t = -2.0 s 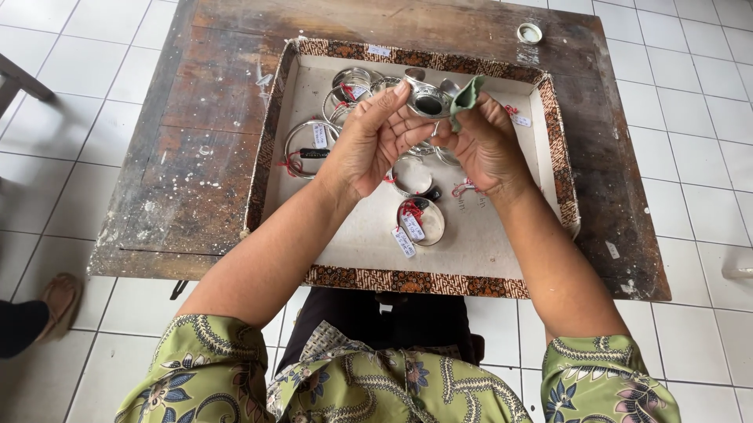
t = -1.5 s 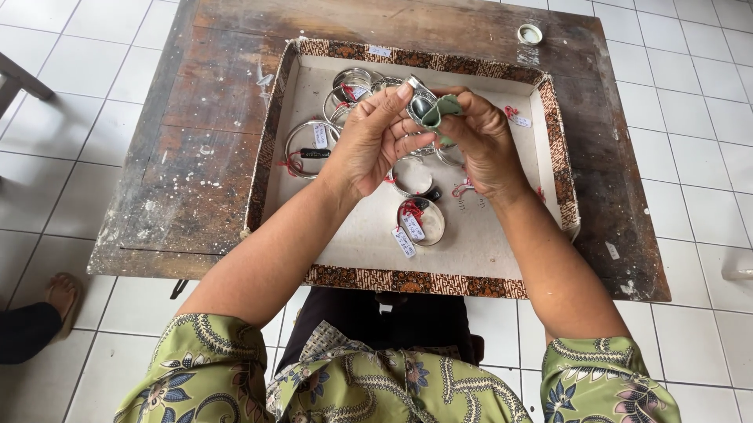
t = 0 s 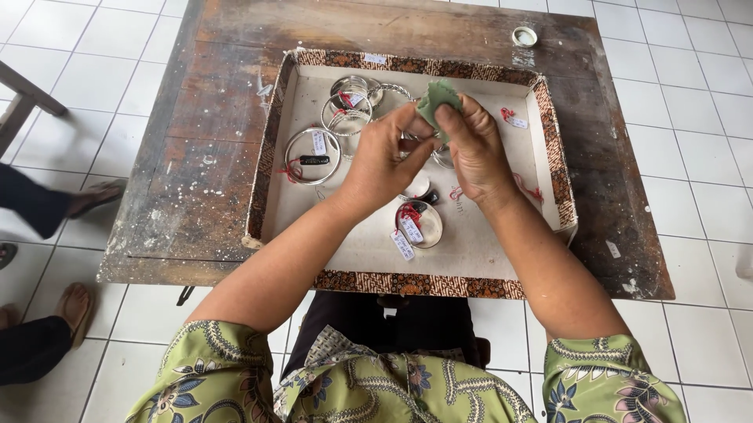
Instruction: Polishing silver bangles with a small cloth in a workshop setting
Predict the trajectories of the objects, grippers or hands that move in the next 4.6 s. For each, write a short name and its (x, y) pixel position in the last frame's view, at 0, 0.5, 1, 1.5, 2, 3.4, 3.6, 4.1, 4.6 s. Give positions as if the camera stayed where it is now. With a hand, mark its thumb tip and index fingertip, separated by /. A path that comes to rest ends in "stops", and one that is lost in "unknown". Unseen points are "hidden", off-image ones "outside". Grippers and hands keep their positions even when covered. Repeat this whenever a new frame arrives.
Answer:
silver cuff bangle with black stone: (421, 115) (423, 108) (415, 102) (422, 98) (424, 84) (412, 111) (416, 111) (435, 124) (434, 126)
small green polishing cloth: (439, 101) (446, 93) (444, 102) (454, 95) (449, 113) (449, 102) (445, 110) (438, 121) (432, 119)
left hand: (438, 141)/(434, 126) (430, 138)/(433, 127) (425, 133)/(425, 132) (433, 132)/(433, 136) (411, 107)/(385, 49) (410, 111)/(414, 97) (410, 115)/(415, 95) (422, 125)/(429, 99) (418, 127)/(427, 97)
right hand: (439, 105)/(435, 106) (443, 96)/(435, 109) (436, 105)/(439, 106) (452, 103)/(440, 102) (444, 115)/(440, 104) (440, 105)/(437, 99) (435, 113)/(442, 104) (425, 119)/(440, 108) (420, 128)/(434, 106)

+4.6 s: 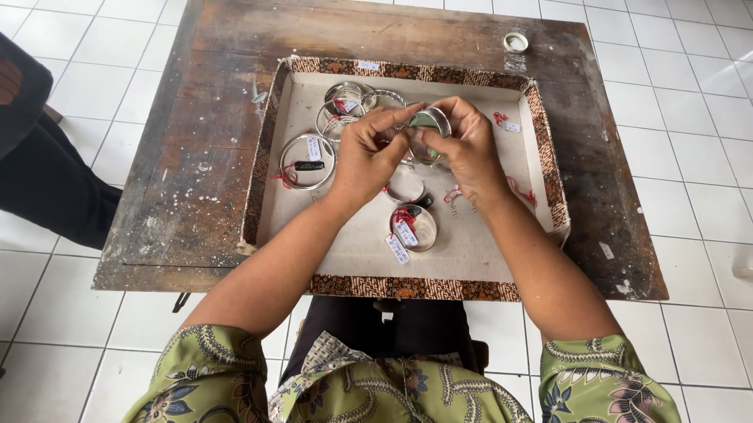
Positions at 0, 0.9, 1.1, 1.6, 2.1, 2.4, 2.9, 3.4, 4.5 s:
silver cuff bangle with black stone: (428, 132) (438, 135) (430, 130) (419, 132) (425, 142) (428, 140) (419, 135) (414, 135) (429, 137)
small green polishing cloth: (426, 125) (430, 113) (420, 116) (412, 137) (439, 125) (435, 123) (410, 135) (408, 135) (426, 120)
left hand: (412, 132)/(420, 103) (445, 159)/(438, 136) (435, 168)/(429, 115) (426, 165)/(427, 81) (429, 141)/(426, 140) (432, 152)/(433, 128) (425, 162)/(433, 104) (422, 166)/(433, 103) (430, 158)/(428, 128)
right hand: (415, 133)/(428, 111) (435, 110)/(436, 109) (419, 119)/(427, 99) (405, 133)/(414, 109) (426, 117)/(443, 104) (427, 112)/(448, 111) (399, 133)/(413, 130) (397, 131)/(408, 124) (424, 116)/(447, 111)

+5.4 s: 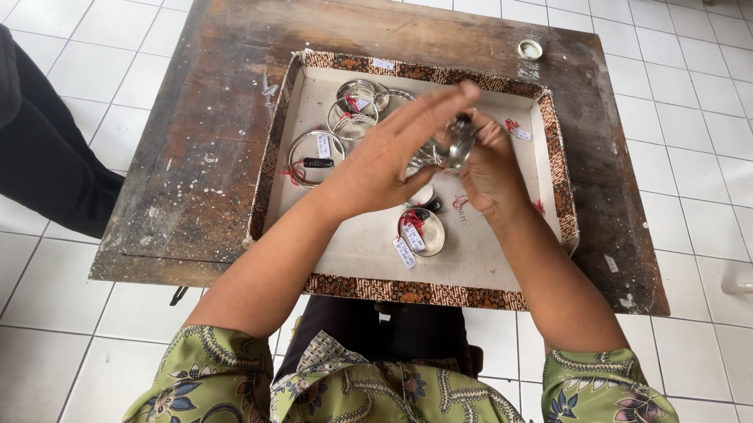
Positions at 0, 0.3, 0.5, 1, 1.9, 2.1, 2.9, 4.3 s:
silver cuff bangle with black stone: (453, 141) (451, 136) (452, 136) (433, 109) (439, 116) (434, 125) (441, 136) (449, 123)
small green polishing cloth: (461, 122) (476, 127) (473, 132) (475, 102) (439, 117) (442, 125) (436, 141) (462, 128)
left hand: (440, 162)/(478, 92) (442, 131)/(445, 118) (447, 143)/(444, 138) (432, 124)/(431, 113) (438, 126)/(441, 128) (438, 123)/(431, 133) (437, 128)/(425, 142) (450, 147)/(449, 121)
right hand: (438, 130)/(445, 121) (475, 113)/(472, 116) (472, 117)/(464, 121) (482, 106)/(484, 96) (436, 128)/(446, 119) (440, 128)/(454, 117) (424, 146)/(422, 106) (469, 122)/(457, 74)

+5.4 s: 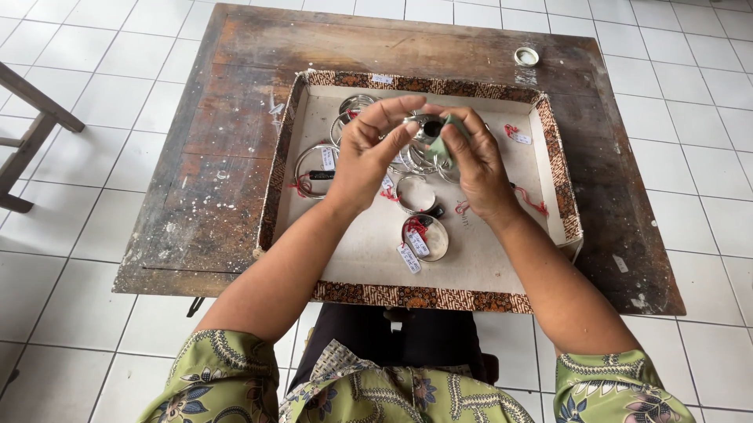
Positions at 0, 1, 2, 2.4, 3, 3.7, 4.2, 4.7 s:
silver cuff bangle with black stone: (428, 129) (418, 134) (409, 125) (406, 129) (410, 133) (431, 110) (416, 123) (428, 122)
small green polishing cloth: (447, 139) (434, 138) (427, 143) (428, 149) (425, 145) (461, 112) (427, 130) (446, 128)
left hand: (423, 126)/(424, 94) (400, 119)/(416, 107) (415, 120)/(415, 98) (402, 120)/(408, 105) (452, 174)/(389, 84) (472, 204)/(487, 148) (478, 214)/(519, 191) (398, 109)/(386, 72)
right hand: (445, 127)/(432, 120) (441, 105)/(431, 129) (423, 127)/(412, 130) (424, 134)/(419, 142) (416, 132)/(420, 141) (469, 115)/(445, 109) (416, 129)/(432, 118) (439, 117)/(440, 120)

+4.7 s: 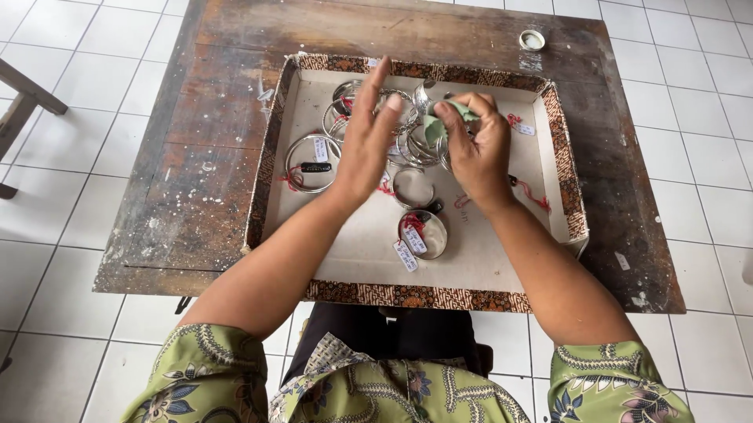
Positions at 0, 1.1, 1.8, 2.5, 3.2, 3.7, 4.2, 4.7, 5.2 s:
silver cuff bangle with black stone: (428, 113) (412, 109) (412, 110) (420, 115) (408, 111) (421, 114) (423, 122) (421, 113) (417, 110)
small green polishing cloth: (447, 120) (430, 134) (435, 136) (442, 118) (421, 138) (448, 117) (451, 102) (441, 104) (424, 84)
left hand: (396, 100)/(384, 57) (409, 113)/(408, 74) (404, 106)/(406, 76) (430, 130)/(420, 87) (393, 98)/(406, 91) (439, 135)/(425, 82) (441, 140)/(429, 78) (436, 129)/(423, 65) (421, 102)/(420, 72)
right hand: (441, 107)/(441, 111) (433, 121)/(430, 116) (436, 120)/(425, 117) (441, 119)/(431, 115) (421, 122)/(412, 127) (440, 123)/(431, 114) (444, 117)/(438, 98) (438, 114)/(429, 99) (434, 109)/(452, 71)

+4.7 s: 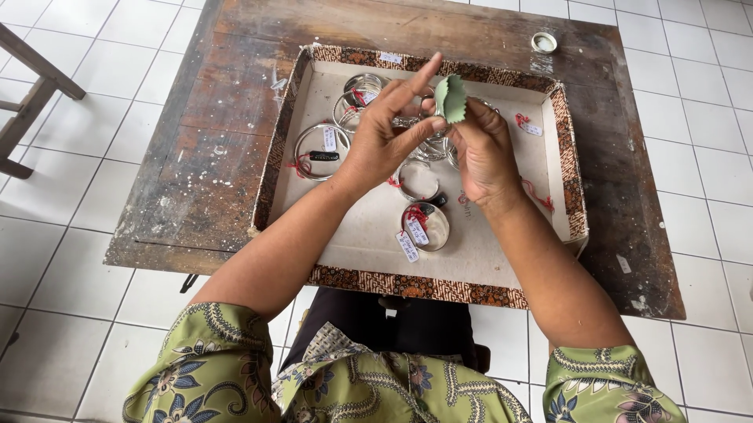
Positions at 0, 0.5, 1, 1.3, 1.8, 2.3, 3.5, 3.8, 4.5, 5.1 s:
silver cuff bangle with black stone: (431, 106) (427, 104) (399, 86) (429, 117) (422, 109) (416, 101) (367, 141) (446, 75) (424, 89) (428, 105)
small green polishing cloth: (451, 99) (435, 78) (400, 54) (434, 87) (441, 108) (432, 113) (401, 159) (457, 104) (441, 106) (445, 112)
left hand: (445, 122)/(435, 58) (431, 96)/(432, 66) (395, 68)/(399, 48) (438, 102)/(435, 72) (417, 90)/(424, 78) (406, 79)/(418, 93) (419, 99)/(425, 79) (412, 80)/(433, 51) (428, 101)/(425, 64) (419, 92)/(425, 90)
right hand: (448, 108)/(439, 93) (444, 103)/(463, 66) (389, 169)/(382, 106) (470, 82)/(449, 75) (439, 110)/(435, 96) (422, 112)/(424, 121) (402, 166)/(395, 154) (455, 105)/(455, 104) (440, 108)/(438, 88) (440, 110)/(437, 129)

